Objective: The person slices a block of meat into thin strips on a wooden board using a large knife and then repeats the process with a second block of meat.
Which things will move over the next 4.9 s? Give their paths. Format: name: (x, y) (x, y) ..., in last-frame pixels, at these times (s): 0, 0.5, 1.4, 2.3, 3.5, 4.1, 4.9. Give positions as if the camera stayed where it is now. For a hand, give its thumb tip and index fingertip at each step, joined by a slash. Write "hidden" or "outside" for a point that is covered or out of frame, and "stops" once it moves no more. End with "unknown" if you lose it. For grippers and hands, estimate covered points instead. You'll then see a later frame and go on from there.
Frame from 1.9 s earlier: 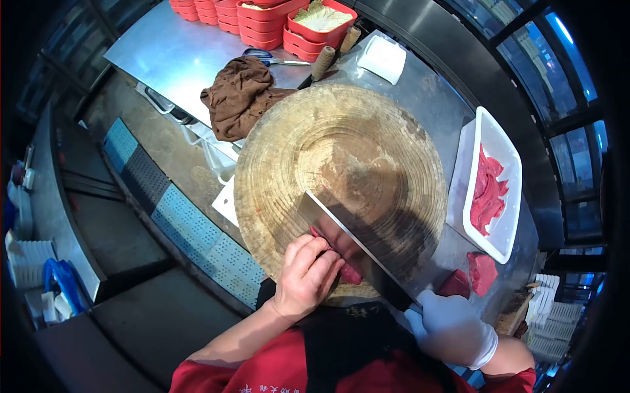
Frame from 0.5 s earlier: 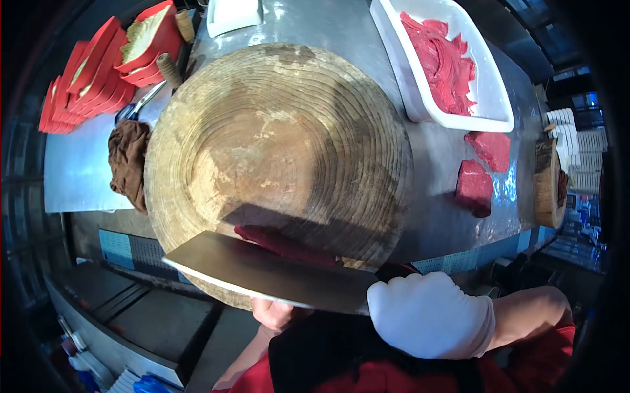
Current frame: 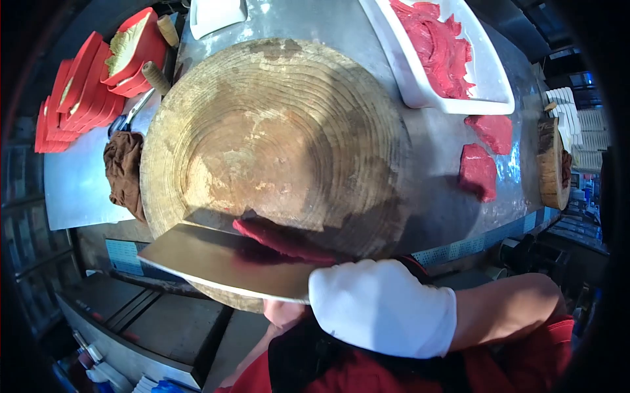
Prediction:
steel cleaver with wooden handle: (251, 265) (423, 168) (477, 167) (432, 151) (432, 182) (423, 164) (415, 182)
narrow block of red meat: hidden (329, 289) (391, 288) stops
thin slice of red meat: (285, 241) (285, 241) (413, 189) (392, 193) (389, 193) (383, 188) (367, 188)
left hand: (304, 280)/(299, 272) (308, 273)/(304, 274) (382, 208)/(382, 188) (369, 205)/(371, 195) (372, 202)/(373, 193) (371, 204)/(374, 198) (357, 208)/(356, 199)
right hand: (331, 297)/(346, 292) (454, 246)/(464, 244) (483, 232)/(478, 230) (450, 196)/(437, 199) (453, 214)/(448, 223) (442, 201)/(434, 211) (441, 223)/(437, 230)

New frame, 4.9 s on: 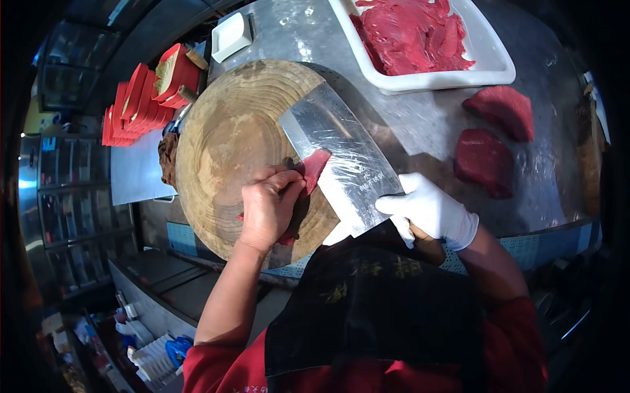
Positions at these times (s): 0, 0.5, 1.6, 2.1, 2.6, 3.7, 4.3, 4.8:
steel cleaver with wooden handle: (343, 159) (315, 141) (314, 159) (320, 159) (409, 121) (317, 158) (323, 164) (317, 168)
narrow block of red meat: (283, 237) (283, 237) (283, 237) (283, 237) (283, 237) (253, 220) (261, 215) (252, 219)
thin slice of red meat: (312, 168) (314, 168) (325, 190) (294, 147) (257, 100) (309, 107) stops
left hand: (298, 184)/(296, 176) (298, 185)/(296, 178) (297, 191)/(298, 186) (309, 183)/(307, 161) (216, 95)/(214, 71) (307, 212)/(302, 206) stops
right hand: (378, 202)/(379, 211) (348, 182)/(347, 189) (352, 207)/(344, 210) (353, 212)/(354, 218) (432, 191)/(421, 186) (371, 184)/(368, 189) (377, 192)/(376, 201) (364, 197)/(364, 203)

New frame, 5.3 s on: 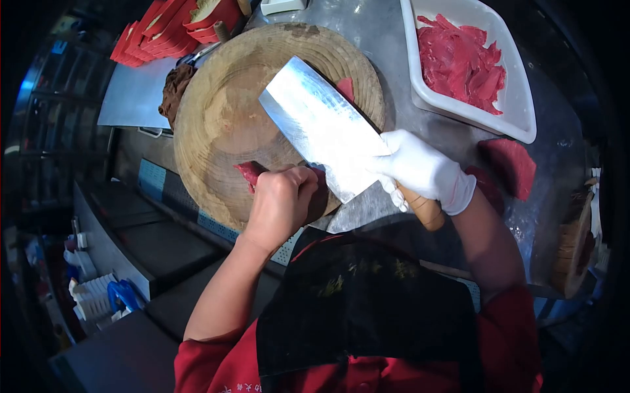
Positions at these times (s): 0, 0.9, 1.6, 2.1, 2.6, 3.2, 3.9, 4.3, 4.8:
steel cleaver with wooden handle: (325, 130) (324, 139) (340, 143) (350, 164) (433, 182) (455, 201) (391, 136) (374, 143) (358, 155)
narrow block of red meat: (256, 175) (255, 180) (257, 181) (250, 181) (250, 178) (275, 201) (261, 195) (282, 170) (308, 159)
left hand: (310, 187)/(311, 179) (313, 188)/(312, 181) (313, 187)/(312, 182) (310, 186)/(308, 180) (319, 179)/(306, 163) (373, 81)/(360, 81) (250, 186)/(254, 174) (277, 175)/(280, 176) (296, 177)/(292, 155)
right hand: (365, 165)/(364, 172) (381, 176)/(369, 167) (363, 201)/(358, 204) (379, 217)/(365, 215) (438, 241)/(435, 244) (440, 264)/(438, 263) (413, 216)/(423, 225) (397, 219)/(406, 231) (380, 227)/(376, 225)

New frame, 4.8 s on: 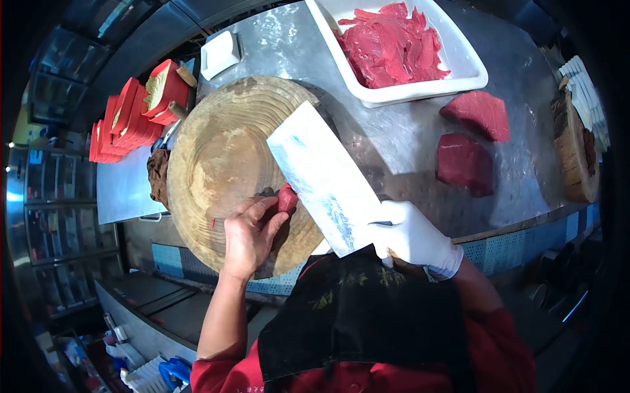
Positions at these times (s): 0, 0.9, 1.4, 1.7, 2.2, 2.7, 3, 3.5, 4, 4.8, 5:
steel cleaver with wooden handle: (325, 179) (318, 173) (317, 180) (334, 192) (295, 166) (322, 190) (319, 191) (292, 178) (294, 186) (265, 187) (285, 196)
narrow block of red meat: (285, 199) (288, 197) (287, 201) (286, 203) (283, 204) (282, 220) (280, 219) (282, 221) (280, 222) (280, 226) (281, 227)
left hand: (284, 217)/(273, 201) (283, 216)/(279, 196) (283, 220)/(280, 204) (276, 228)/(277, 211) (275, 226)/(278, 210) (279, 234)/(281, 222) (283, 235)/(280, 223) (283, 234)/(280, 225) (281, 233)/(276, 226) (277, 236)/(274, 230) (278, 238)/(272, 232)
right hand: (368, 232)/(366, 231) (359, 210)/(349, 213) (358, 215)/(357, 218) (381, 230)/(385, 230) (338, 203)/(331, 202) (369, 230)/(369, 232) (370, 231)/(380, 233) (334, 215)/(338, 218) (339, 222)/(345, 221) (306, 212)/(318, 207) (332, 221)/(342, 220)

